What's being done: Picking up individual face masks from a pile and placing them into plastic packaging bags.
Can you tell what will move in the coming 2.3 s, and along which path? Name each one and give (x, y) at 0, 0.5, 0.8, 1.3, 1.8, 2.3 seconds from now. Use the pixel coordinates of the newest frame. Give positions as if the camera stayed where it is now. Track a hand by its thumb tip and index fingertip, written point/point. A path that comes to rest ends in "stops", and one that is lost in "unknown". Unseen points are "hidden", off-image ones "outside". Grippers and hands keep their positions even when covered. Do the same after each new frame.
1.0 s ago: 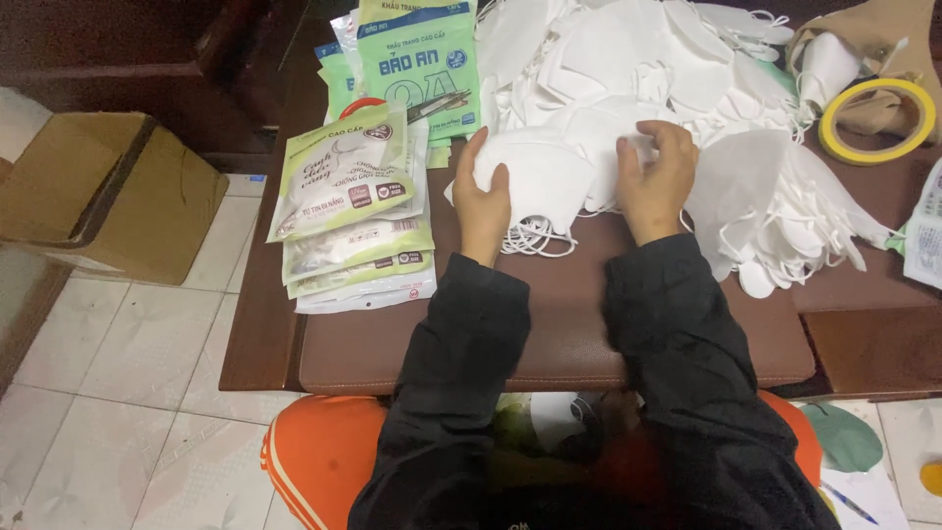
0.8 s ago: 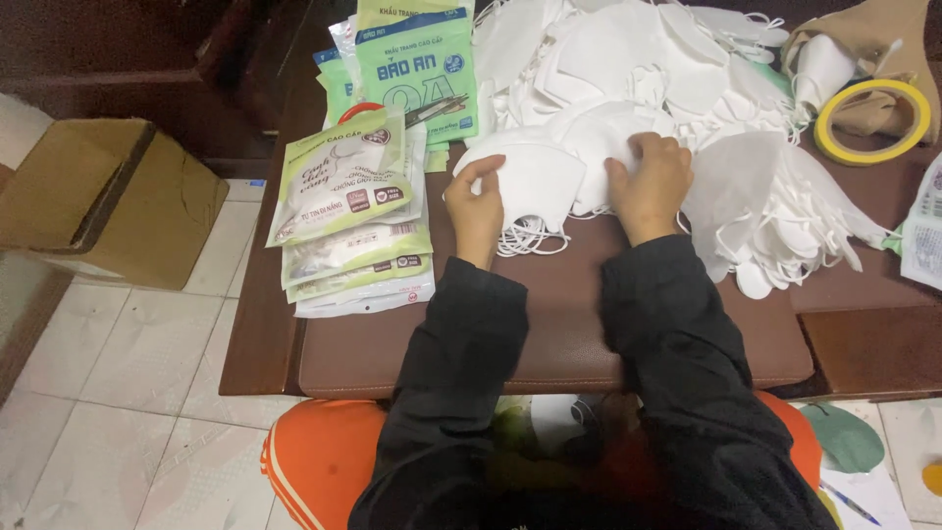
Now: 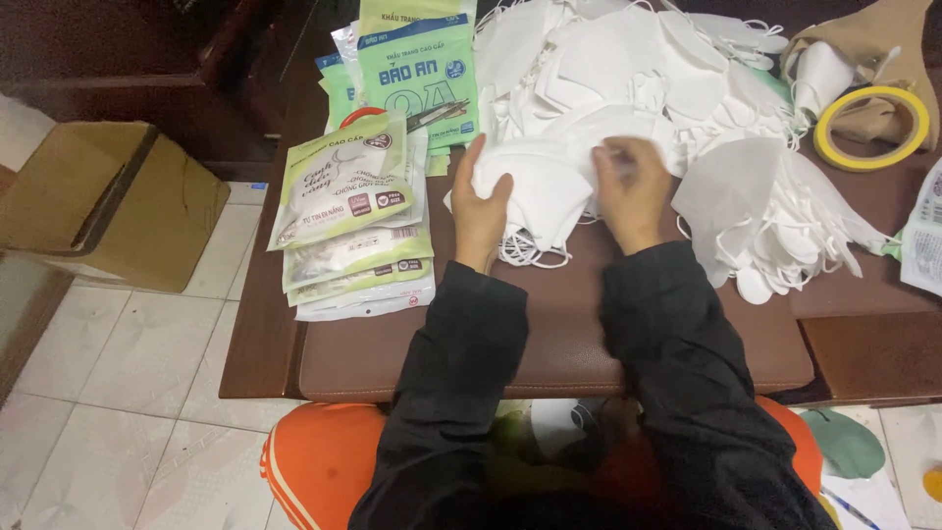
white folded face mask: (606, 140) (605, 151) (568, 160) (527, 176) (527, 176) hidden
white folded face mask: hidden hidden hidden (604, 144) (598, 144) (540, 166)
left hand: (509, 177)/(483, 139) (491, 178)/(498, 161) (497, 149)/(500, 150) (491, 172)/(493, 148) (491, 176)/(501, 159) (507, 161)/(507, 155)
right hand: (594, 152)/(605, 141) (643, 134)/(658, 119) (642, 132)/(656, 130) (593, 157)/(630, 120) (618, 141)/(637, 135) (572, 156)/(577, 155)

